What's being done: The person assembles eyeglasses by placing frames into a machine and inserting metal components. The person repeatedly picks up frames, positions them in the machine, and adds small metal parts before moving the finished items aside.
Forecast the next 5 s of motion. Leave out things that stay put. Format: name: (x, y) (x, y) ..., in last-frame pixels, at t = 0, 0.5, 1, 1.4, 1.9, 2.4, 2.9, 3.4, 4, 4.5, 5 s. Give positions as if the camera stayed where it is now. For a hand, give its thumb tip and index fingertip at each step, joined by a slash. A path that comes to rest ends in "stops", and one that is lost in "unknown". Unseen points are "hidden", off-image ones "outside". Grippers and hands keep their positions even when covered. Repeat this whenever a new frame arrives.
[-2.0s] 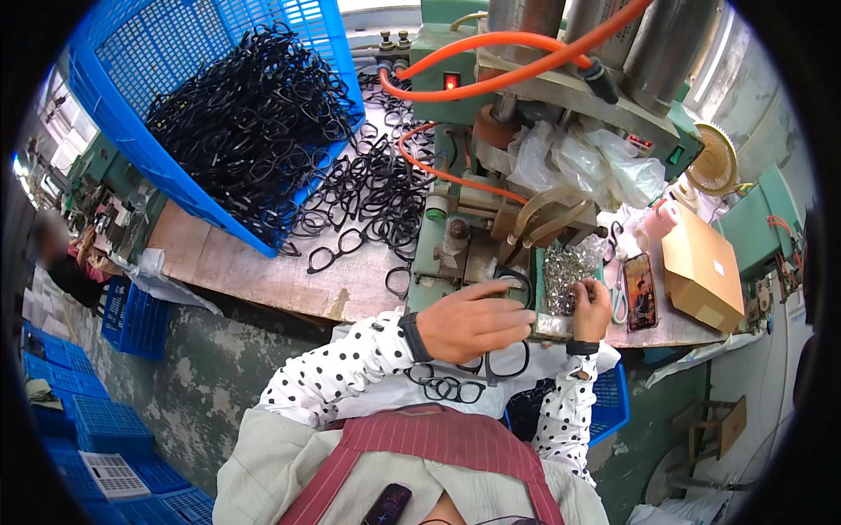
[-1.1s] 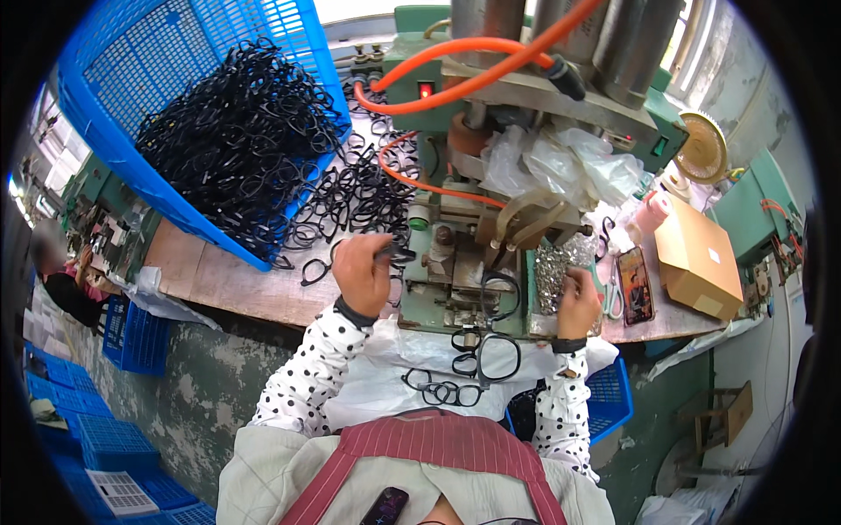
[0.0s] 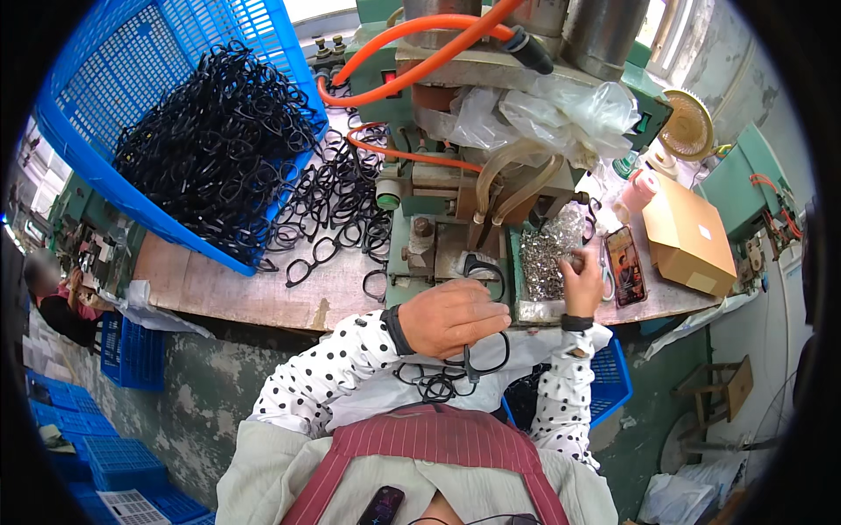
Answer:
black eyeglass frame: (311, 261) (311, 261) (309, 252) (375, 249) (446, 310) (484, 318) (486, 314) (485, 315) (485, 315) hidden hidden
black eyeglass frame: hidden hidden hidden hidden hidden hidden hidden hidden (310, 217) (317, 225) (408, 203)
left hand: (477, 332)/(507, 318) (478, 336)/(502, 322) (317, 262)/(314, 257) (375, 256)/(369, 248) (452, 320)/(466, 312) (476, 334)/(500, 322) (482, 333)/(503, 320) (345, 220)/(342, 212) (323, 214)/(319, 214) (321, 225)/(322, 236) (407, 216)/(404, 200)
right hand: (563, 263)/(575, 252) (557, 270)/(562, 268) (563, 268)/(564, 264) (571, 267)/(574, 263) (496, 261)/(504, 247) (526, 243)/(549, 222) (558, 270)/(563, 271) (564, 266)/(566, 263) (540, 262)/(539, 252) (508, 262)/(509, 249) (474, 257)/(503, 236)

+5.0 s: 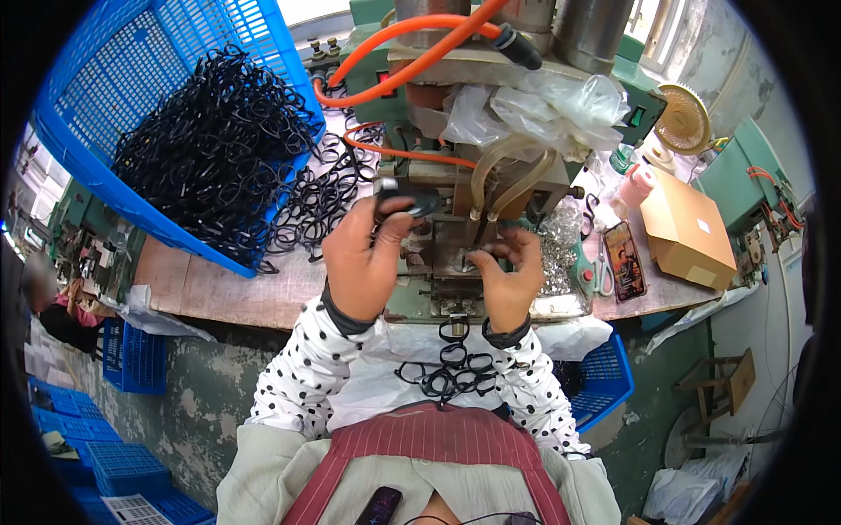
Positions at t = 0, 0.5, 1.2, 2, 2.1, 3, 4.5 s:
black eyeglass frame: (405, 203) (482, 321) (490, 311) (485, 312) (485, 312) hidden hidden
black eyeglass frame: hidden hidden hidden (379, 243) (393, 257) (487, 321) (490, 312)
left hand: (402, 215)/(400, 200) (473, 335)/(499, 325) (464, 327)/(479, 310) (361, 249)/(359, 234) (376, 265)/(384, 245) (476, 340)/(504, 327) (344, 247)/(340, 238)
right hand: (472, 255)/(500, 234) (519, 240)/(543, 219) (558, 260)/(563, 260) (554, 264)/(558, 260) (550, 262)/(552, 257) (506, 248)/(535, 217) (558, 264)/(557, 260)

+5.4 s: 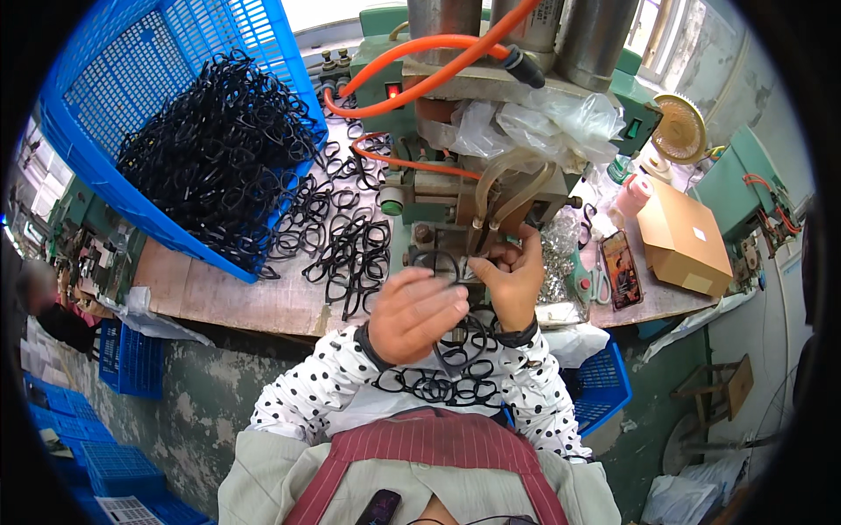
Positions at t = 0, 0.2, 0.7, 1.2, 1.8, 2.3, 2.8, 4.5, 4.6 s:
black eyeglass frame: (442, 297) (394, 203) (484, 318) (488, 317) (483, 319) (483, 319) (483, 319) hidden hidden
black eyeglass frame: hidden hidden hidden hidden hidden (334, 250) (325, 243) (481, 320) (481, 320)
left hand: (437, 299)/(452, 281) (405, 226)/(405, 207) (473, 327)/(501, 316) (476, 342)/(499, 320) (343, 229)/(335, 229) (330, 253)/(328, 249) (332, 248)/(331, 249) (470, 331)/(501, 318) (470, 331)/(501, 318)
right hand: (473, 260)/(505, 226) (473, 260)/(504, 225) (565, 265)/(577, 255) (557, 267)/(559, 269) (562, 271)/(566, 267) (556, 269)/(559, 267) (555, 268)/(558, 263) (550, 283)/(562, 274) (549, 283)/(560, 274)

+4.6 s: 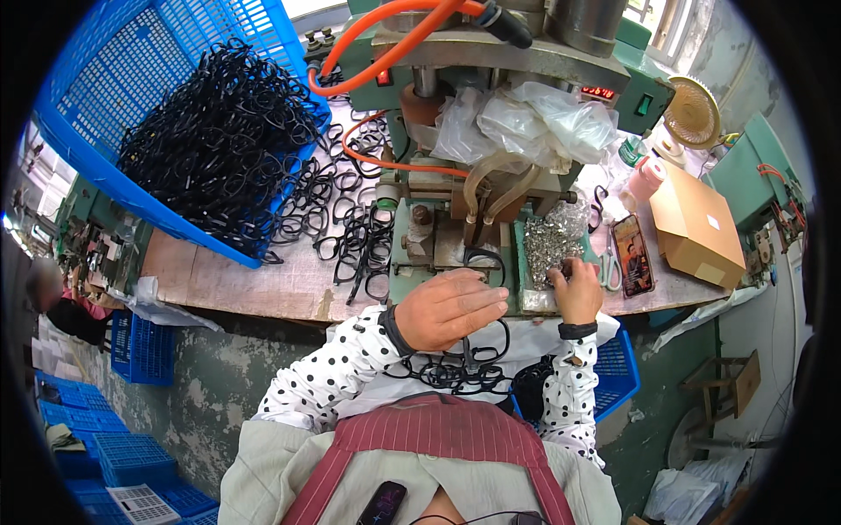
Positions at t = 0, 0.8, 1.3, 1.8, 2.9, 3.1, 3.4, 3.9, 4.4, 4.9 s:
black eyeglass frame: hidden (343, 242) (447, 290) (472, 320) (485, 310) (485, 310) (485, 310) (485, 310) hidden hidden
black eyeglass frame: hidden hidden hidden hidden hidden hidden (329, 233) (462, 287) (468, 317) (487, 308)
left hand: (471, 318)/(502, 305) (338, 227)/(334, 240) (450, 295)/(468, 276) (477, 338)/(498, 325) (369, 245)/(372, 233) (349, 245)/(359, 235) (339, 227)/(334, 222) (473, 310)/(496, 295) (472, 330)/(490, 317) (477, 321)/(504, 309)
right hand: (557, 267)/(569, 259) (571, 255)/(572, 252) (511, 251)/(516, 234) (474, 242)/(506, 210) (559, 256)/(563, 254) (565, 254)/(567, 250) (568, 257)/(569, 251) (497, 254)/(501, 237) (480, 242)/(511, 211) (568, 271)/(578, 263)

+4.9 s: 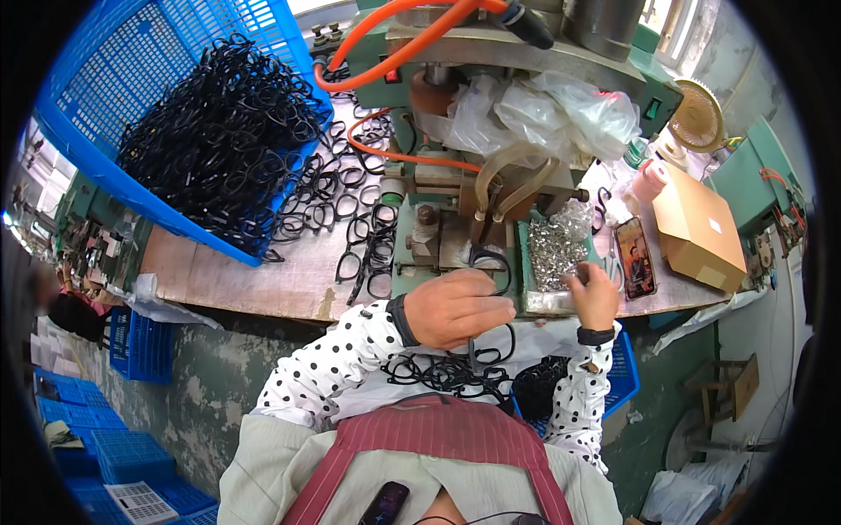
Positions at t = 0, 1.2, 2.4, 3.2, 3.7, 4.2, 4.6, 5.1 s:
black eyeglass frame: hidden (354, 224) (493, 305) (492, 307) (492, 307) (487, 309) hidden hidden
black eyeglass frame: (352, 249) (352, 249) (352, 249) (352, 249) (319, 236) (357, 229) (472, 313) (494, 306)
left hand: (481, 322)/(510, 310) (360, 231)/(358, 229) (476, 321)/(509, 309) (328, 293)/(330, 284) (329, 223)/(321, 225) (360, 231)/(359, 223) (472, 329)/(486, 307) (487, 327)/(508, 307)
right hand: (571, 271)/(581, 264) (556, 255)/(559, 249) (570, 263)/(584, 252) (574, 260)/(575, 257) (553, 252)/(552, 244) (490, 251)/(509, 222) (500, 241)/(525, 215) (560, 261)/(566, 258)

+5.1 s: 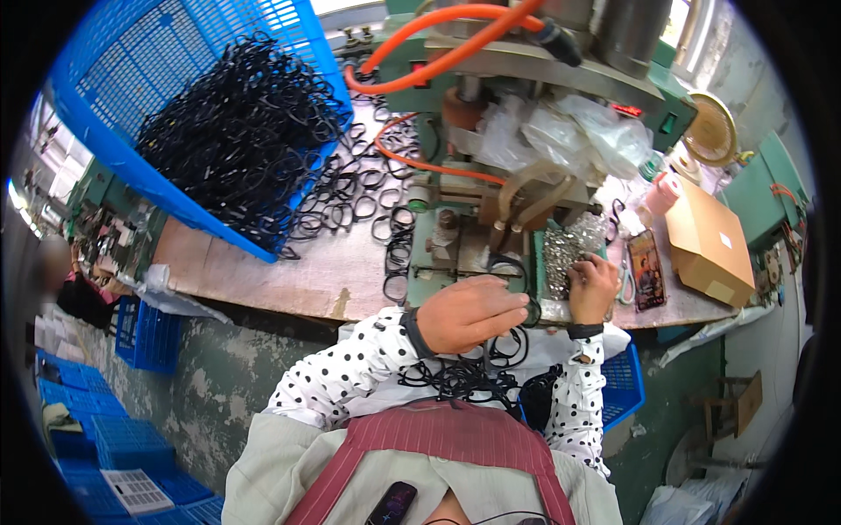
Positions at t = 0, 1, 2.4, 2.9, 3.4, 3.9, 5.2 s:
black eyeglass frame: hidden (369, 212) (493, 319) (507, 309) (506, 310) (506, 310) hidden
black eyeglass frame: hidden hidden hidden hidden hidden (371, 232) (418, 213)
left hand: (501, 332)/(523, 313) (367, 235)/(366, 220) (485, 323)/(509, 312) (492, 322)/(521, 311) (379, 283)/(388, 275) (378, 256)/(388, 244) (420, 218)/(422, 202)
right hand: (573, 271)/(578, 268) (583, 270)/(586, 265) (519, 245)/(545, 219) (575, 279)/(583, 276) (593, 269)/(594, 263) (589, 263)/(589, 260) (512, 257)/(521, 247)

